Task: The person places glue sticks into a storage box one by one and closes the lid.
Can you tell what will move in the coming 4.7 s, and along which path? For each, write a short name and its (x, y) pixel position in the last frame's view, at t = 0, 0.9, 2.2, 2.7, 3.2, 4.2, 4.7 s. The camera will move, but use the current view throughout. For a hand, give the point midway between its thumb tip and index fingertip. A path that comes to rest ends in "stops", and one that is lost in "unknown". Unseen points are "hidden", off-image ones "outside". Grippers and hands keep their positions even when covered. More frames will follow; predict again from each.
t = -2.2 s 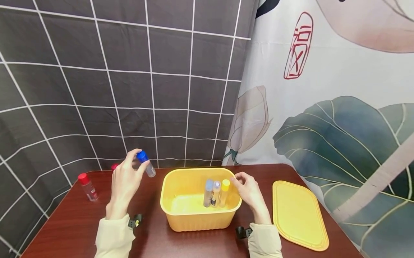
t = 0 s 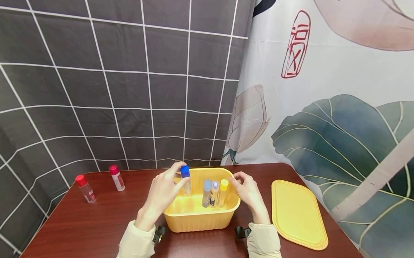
glue bottle with dark blue cap: (186, 180) (193, 192) (198, 192) stops
left hand: (190, 173) (198, 184) (203, 186) (204, 186) (205, 183) (169, 171) (146, 170)

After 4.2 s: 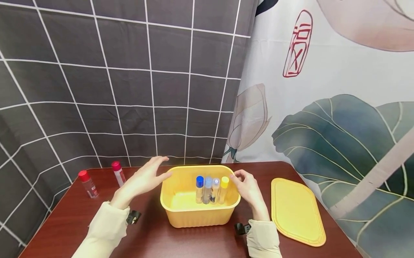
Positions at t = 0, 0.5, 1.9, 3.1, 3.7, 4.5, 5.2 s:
glue bottle with crimson cap: (120, 174) (120, 174) (120, 175) (124, 169) (140, 161) (167, 164) (183, 176)
left hand: (171, 167) (149, 167) (120, 162) (124, 160) (141, 153) (172, 160) (189, 171)

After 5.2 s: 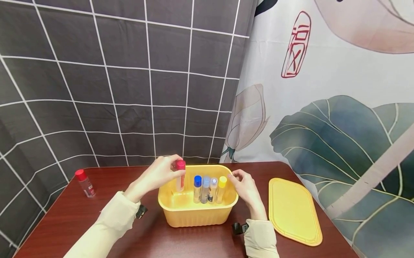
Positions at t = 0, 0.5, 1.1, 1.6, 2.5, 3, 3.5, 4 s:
glue bottle with crimson cap: (181, 176) (185, 182) (186, 187) (188, 188) stops
left hand: (187, 171) (191, 179) (193, 183) (193, 184) (194, 186) (195, 186) (196, 184) (192, 181)

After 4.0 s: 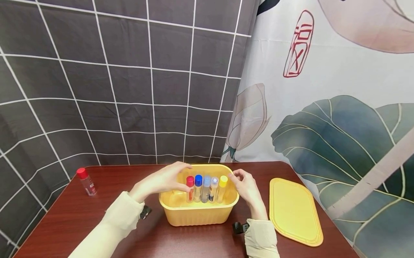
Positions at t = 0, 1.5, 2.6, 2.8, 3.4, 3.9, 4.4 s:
glue bottle with red cap: (87, 182) (87, 182) (87, 182) (87, 182) (88, 182) (87, 184) (95, 177)
left hand: (193, 180) (127, 178) (94, 168) (92, 169) (86, 172) (87, 173) (95, 167)

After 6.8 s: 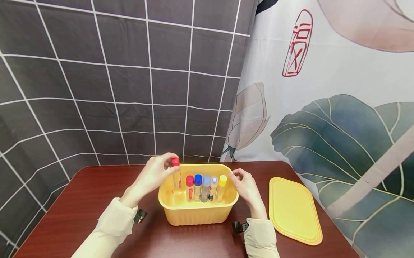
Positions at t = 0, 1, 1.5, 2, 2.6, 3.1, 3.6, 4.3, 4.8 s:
glue bottle with red cap: (177, 173) (182, 188) stops
left hand: (181, 166) (186, 182) (187, 184) (187, 184) (188, 181) (179, 174) (167, 173) (168, 178) (167, 178)

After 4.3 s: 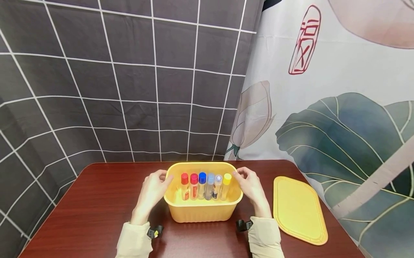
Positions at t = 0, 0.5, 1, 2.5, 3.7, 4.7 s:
yellow plastic box lid: (299, 210) (299, 210) (299, 210) (298, 210) (294, 208) (288, 197)
right hand: (237, 174) (236, 173) (253, 176) (324, 224) (312, 223) (306, 200)

